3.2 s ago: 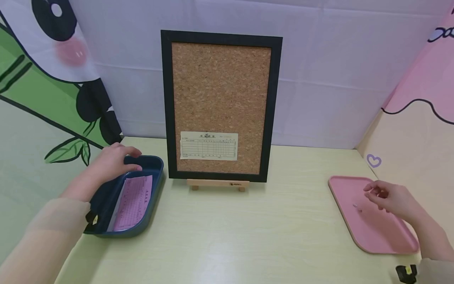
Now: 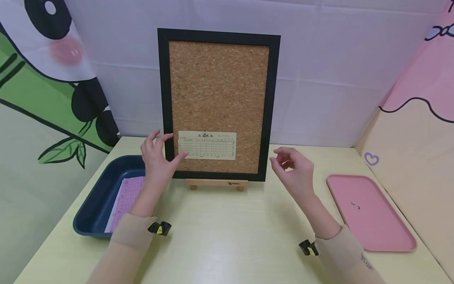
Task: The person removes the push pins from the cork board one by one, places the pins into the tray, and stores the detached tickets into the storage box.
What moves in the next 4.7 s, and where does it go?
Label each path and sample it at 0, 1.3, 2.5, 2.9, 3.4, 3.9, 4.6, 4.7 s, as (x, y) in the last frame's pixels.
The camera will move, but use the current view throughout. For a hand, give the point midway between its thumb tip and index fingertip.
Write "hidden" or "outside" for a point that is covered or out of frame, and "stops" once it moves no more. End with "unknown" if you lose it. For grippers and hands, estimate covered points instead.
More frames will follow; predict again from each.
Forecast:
left hand: (175, 144) (179, 136) (181, 140) unknown
right hand: (266, 156) (216, 141) (200, 136) stops

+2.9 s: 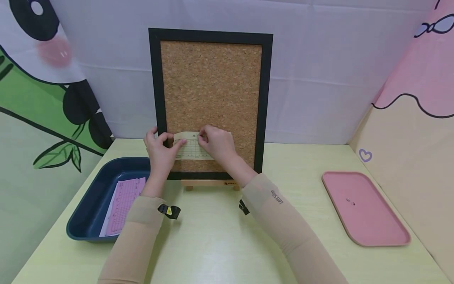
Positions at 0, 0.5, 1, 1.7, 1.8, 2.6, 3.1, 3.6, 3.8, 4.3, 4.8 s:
small metal push pin: (199, 136) (199, 136) (198, 135) (199, 135) (198, 135) (202, 136) (208, 136) (227, 130) (238, 127) (258, 132) (283, 134)
right hand: (194, 135) (195, 135) (195, 135) (195, 136) (195, 136) (197, 136) (204, 136) (223, 130) (234, 128) (256, 134) (279, 136)

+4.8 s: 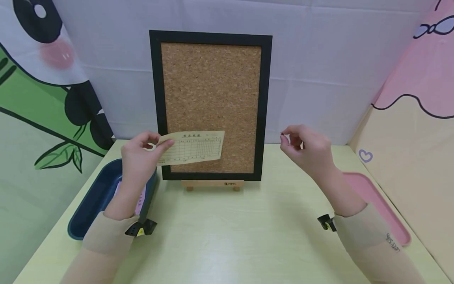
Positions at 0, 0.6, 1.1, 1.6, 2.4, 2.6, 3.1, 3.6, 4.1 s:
pale yellow paper ticket: (192, 148) (182, 155) (160, 158) (138, 164) (113, 173) (110, 176) (105, 187) (113, 199) (122, 202)
small metal push pin: (282, 134) (315, 143) (342, 150) (358, 158) (368, 170) (368, 172) (367, 180) (362, 186) (359, 193)
left hand: (162, 141) (152, 147) (130, 149) (106, 152) (86, 156) (85, 159) (93, 168) (109, 176) (121, 179)
right hand: (278, 136) (311, 145) (340, 152) (356, 159) (364, 172) (365, 175) (364, 183) (357, 189) (353, 193)

